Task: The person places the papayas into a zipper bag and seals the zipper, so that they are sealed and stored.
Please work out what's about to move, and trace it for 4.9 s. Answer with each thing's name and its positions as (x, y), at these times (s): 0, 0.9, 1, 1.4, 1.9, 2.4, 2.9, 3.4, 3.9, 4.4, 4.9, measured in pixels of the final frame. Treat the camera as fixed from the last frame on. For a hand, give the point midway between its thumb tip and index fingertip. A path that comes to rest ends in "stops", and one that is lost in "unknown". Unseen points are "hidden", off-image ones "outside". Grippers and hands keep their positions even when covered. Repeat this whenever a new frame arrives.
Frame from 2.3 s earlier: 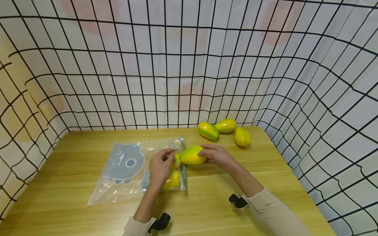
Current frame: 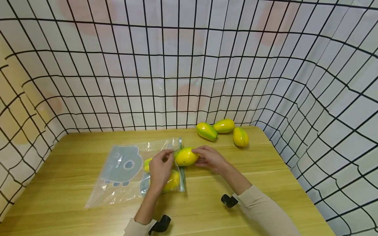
yellow-green papaya: (187, 157) (184, 156) (184, 156) (183, 157) (181, 156) (180, 157) (176, 157) (171, 156) (168, 156) stops
yellow-green papaya: (157, 165) (152, 165) (152, 165) (150, 166) (148, 167) (147, 168) (146, 168) stops
right hand: (196, 150) (194, 152) (194, 152) (193, 153) (191, 154) (190, 154) (188, 156) (185, 160) stops

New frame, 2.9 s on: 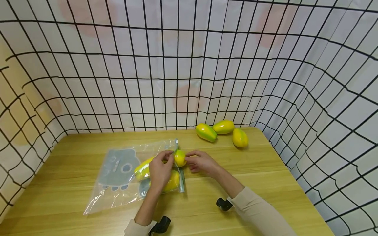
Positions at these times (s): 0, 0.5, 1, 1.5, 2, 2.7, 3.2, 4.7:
yellow-green papaya: (176, 157) (171, 157) (168, 156) (168, 156) (168, 155) (166, 152) stops
right hand: (188, 157) (185, 161) (184, 163) (184, 164) (183, 163) (184, 160) (194, 147) (212, 131)

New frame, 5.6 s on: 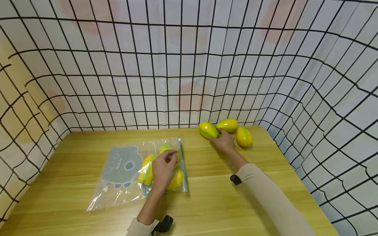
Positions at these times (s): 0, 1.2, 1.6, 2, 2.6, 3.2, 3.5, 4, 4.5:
yellow-green papaya: (209, 130) (206, 132) (206, 134) (205, 135) (204, 135) (205, 136) (205, 137) (202, 143) (197, 152)
right hand: (217, 133) (217, 137) (217, 140) (215, 136) (208, 134) (209, 136) (209, 136) (207, 141) (201, 151)

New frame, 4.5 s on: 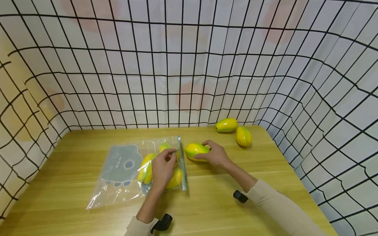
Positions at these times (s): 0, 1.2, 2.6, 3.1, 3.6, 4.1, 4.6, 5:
yellow-green papaya: (197, 151) (190, 159) (188, 160) (187, 159) (187, 160) (185, 160) (183, 159) (182, 159)
right hand: (201, 150) (193, 157) (195, 154) (195, 152) (196, 153) (195, 154) stops

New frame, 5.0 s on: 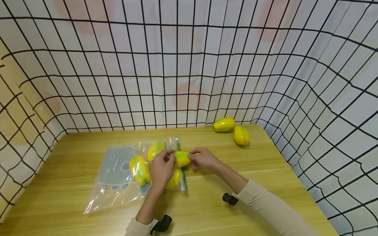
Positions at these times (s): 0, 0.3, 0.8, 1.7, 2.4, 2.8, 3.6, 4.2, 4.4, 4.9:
right hand: (191, 155) (190, 156) (188, 156) (186, 156) (185, 159) (184, 160) (190, 151) (198, 144) (202, 141) (216, 137)

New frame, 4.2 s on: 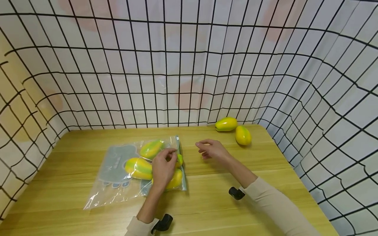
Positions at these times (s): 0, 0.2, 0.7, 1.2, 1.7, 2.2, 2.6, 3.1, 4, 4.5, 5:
yellow-green papaya: (243, 136) (243, 136) (243, 136) (243, 136) (243, 134) (242, 134) (243, 134) (244, 135) (243, 135) (231, 138) (212, 144)
right hand: (200, 143) (204, 140) (218, 136) (236, 131) (242, 129) (242, 129) (246, 133) (248, 134) (246, 133) (234, 135) (217, 139)

